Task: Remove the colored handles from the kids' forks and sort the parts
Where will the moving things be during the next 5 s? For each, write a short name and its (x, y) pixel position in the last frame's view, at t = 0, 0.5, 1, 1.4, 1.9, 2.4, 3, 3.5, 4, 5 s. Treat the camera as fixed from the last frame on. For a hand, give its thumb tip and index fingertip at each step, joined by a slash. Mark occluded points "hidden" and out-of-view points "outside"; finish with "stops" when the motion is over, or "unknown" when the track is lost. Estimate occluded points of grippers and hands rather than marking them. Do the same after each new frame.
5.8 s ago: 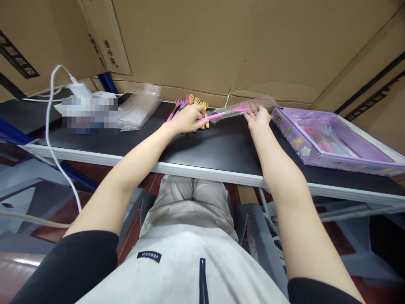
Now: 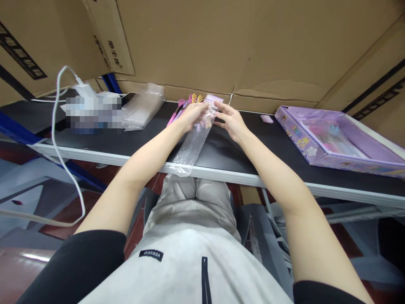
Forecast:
small purple label card: (214, 100) (216, 105) (215, 106) (216, 108) (217, 109) (217, 111) (257, 104) (262, 111) (266, 117) (266, 117)
left hand: (211, 104)/(211, 110) (210, 110)/(211, 111) (210, 109)/(209, 111) (211, 110)/(210, 111) (216, 110)/(211, 112) (208, 114)/(209, 117) (206, 115)/(206, 118) (202, 109)/(202, 111) stops
right hand: (212, 114)/(210, 102) (215, 112)/(215, 100) (214, 109)/(215, 103) (220, 108)/(220, 107) (221, 108)/(222, 108) (221, 110)/(224, 111) (260, 108)/(264, 104) unknown

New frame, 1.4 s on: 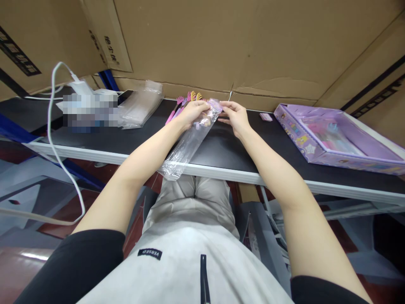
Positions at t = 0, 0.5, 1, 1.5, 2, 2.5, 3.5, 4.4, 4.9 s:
small purple label card: (215, 106) (216, 106) (216, 108) (256, 101) (261, 109) (265, 115) stops
left hand: (210, 107)/(209, 109) (215, 108)/(210, 110) (206, 112)/(208, 114) (204, 113)/(205, 115) (201, 107)/(200, 108) stops
right hand: (219, 106)/(219, 104) (220, 106)/(221, 106) (220, 108)/(223, 109) (259, 106)/(263, 102) unknown

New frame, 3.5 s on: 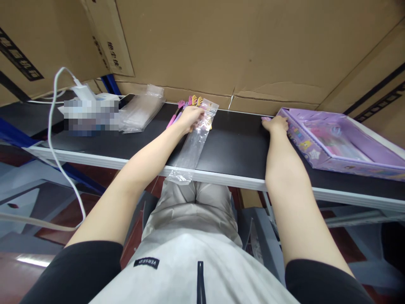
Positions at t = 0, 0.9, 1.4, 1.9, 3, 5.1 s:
clear plastic sleeve: (194, 143) (195, 143) (195, 141) (204, 139) (152, 79) hidden
left hand: (202, 113)/(203, 115) (203, 112)/(203, 115) (202, 111)/(202, 115) (205, 100)/(205, 108) (161, 86)/(154, 72) unknown
right hand: (262, 123)/(275, 120) (262, 123)/(277, 120) (260, 117)/(272, 111) (211, 107)/(216, 109) (220, 123)/(223, 116) (220, 124)/(221, 122)

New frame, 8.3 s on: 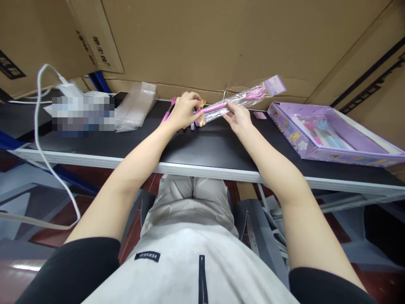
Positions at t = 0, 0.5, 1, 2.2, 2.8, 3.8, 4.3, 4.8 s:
clear plastic sleeve: (239, 101) (238, 104) (230, 103) (236, 105) (234, 109) (228, 115) (213, 125) (214, 139)
pink kids' fork: (230, 101) (220, 104) (215, 104) (187, 101) (189, 104) stops
small purple label card: (275, 85) (275, 97) (264, 99) (265, 99) (262, 100) (253, 101) (235, 101) (214, 100)
left hand: (202, 114)/(198, 113) (194, 109)/(195, 104) (191, 107)/(193, 105) (185, 111)/(180, 106) (189, 112)/(184, 111) (189, 112)/(186, 104) (191, 114)/(190, 115) (203, 106)/(202, 114)
right hand: (223, 99)/(229, 102) (233, 90)/(234, 99) (244, 87)/(237, 95) (272, 84)/(258, 94) (267, 85)/(257, 96) (254, 84)/(245, 96) (230, 99)/(230, 104) (207, 119)/(207, 117)

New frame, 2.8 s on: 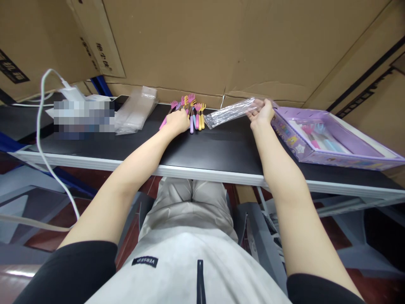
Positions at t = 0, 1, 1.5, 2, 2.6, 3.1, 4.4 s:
clear plastic sleeve: (233, 112) (227, 118) (212, 128) (212, 142) (195, 147) (183, 145) (186, 140)
small purple label card: (259, 104) (250, 105) (233, 105) (212, 105) (204, 108) (207, 113) (262, 109)
left hand: (188, 115)/(184, 115) (189, 116)/(185, 108) (190, 117)/(190, 118) (202, 110)/(201, 118) (199, 115)/(198, 116) (199, 115)/(198, 116) (194, 111)/(193, 112)
right hand: (265, 90)/(254, 100) (252, 89)/(243, 100) (228, 103)/(228, 108) (205, 123)/(206, 120) (208, 117)/(208, 114) (210, 117)/(210, 109) (271, 113)/(268, 109)

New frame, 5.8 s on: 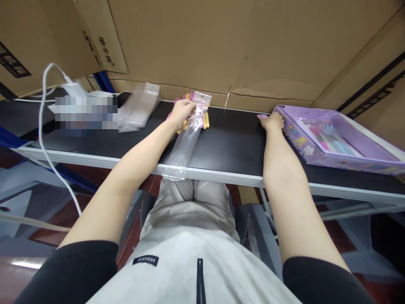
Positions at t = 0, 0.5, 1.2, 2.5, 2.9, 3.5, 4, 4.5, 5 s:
clear plastic sleeve: (189, 138) (189, 136) (196, 121) (142, 107) (144, 107) (145, 106) (145, 106) (144, 105) hidden
left hand: (194, 107)/(193, 109) (194, 104)/(193, 108) (216, 118)/(206, 95) (160, 102)/(134, 94) (163, 105)/(128, 95) (162, 102)/(131, 94) unknown
right hand: (260, 122)/(270, 119) (234, 101)/(235, 86) (215, 103)/(211, 90) (222, 127)/(223, 118) stops

